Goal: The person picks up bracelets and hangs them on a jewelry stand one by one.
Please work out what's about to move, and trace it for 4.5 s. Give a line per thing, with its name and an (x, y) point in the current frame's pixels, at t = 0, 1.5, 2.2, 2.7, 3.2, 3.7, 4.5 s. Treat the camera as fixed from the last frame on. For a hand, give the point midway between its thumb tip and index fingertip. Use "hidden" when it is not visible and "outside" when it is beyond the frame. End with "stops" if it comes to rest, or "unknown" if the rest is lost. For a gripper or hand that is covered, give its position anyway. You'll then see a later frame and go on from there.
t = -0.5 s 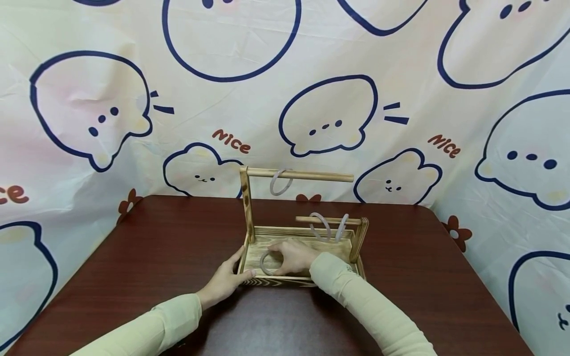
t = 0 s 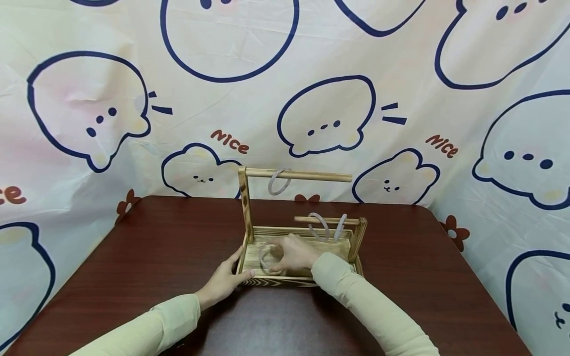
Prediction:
translucent pale lavender bracelet: (270, 259) (266, 249) (270, 247) (280, 240) (295, 230) (321, 217) (348, 203)
right hand: (261, 255) (254, 248) (261, 247) (270, 241) (286, 230) (311, 216) (339, 202)

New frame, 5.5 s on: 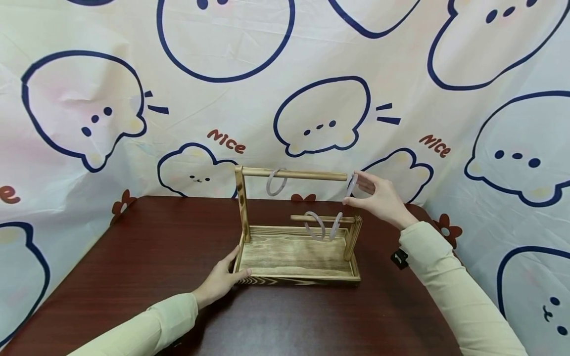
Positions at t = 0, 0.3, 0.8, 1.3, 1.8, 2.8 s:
translucent pale lavender bracelet: (351, 187) (350, 182) (346, 179) (339, 175) (328, 171) (315, 176)
right hand: (343, 185) (342, 182) (338, 177) (330, 174) (319, 170) (306, 176)

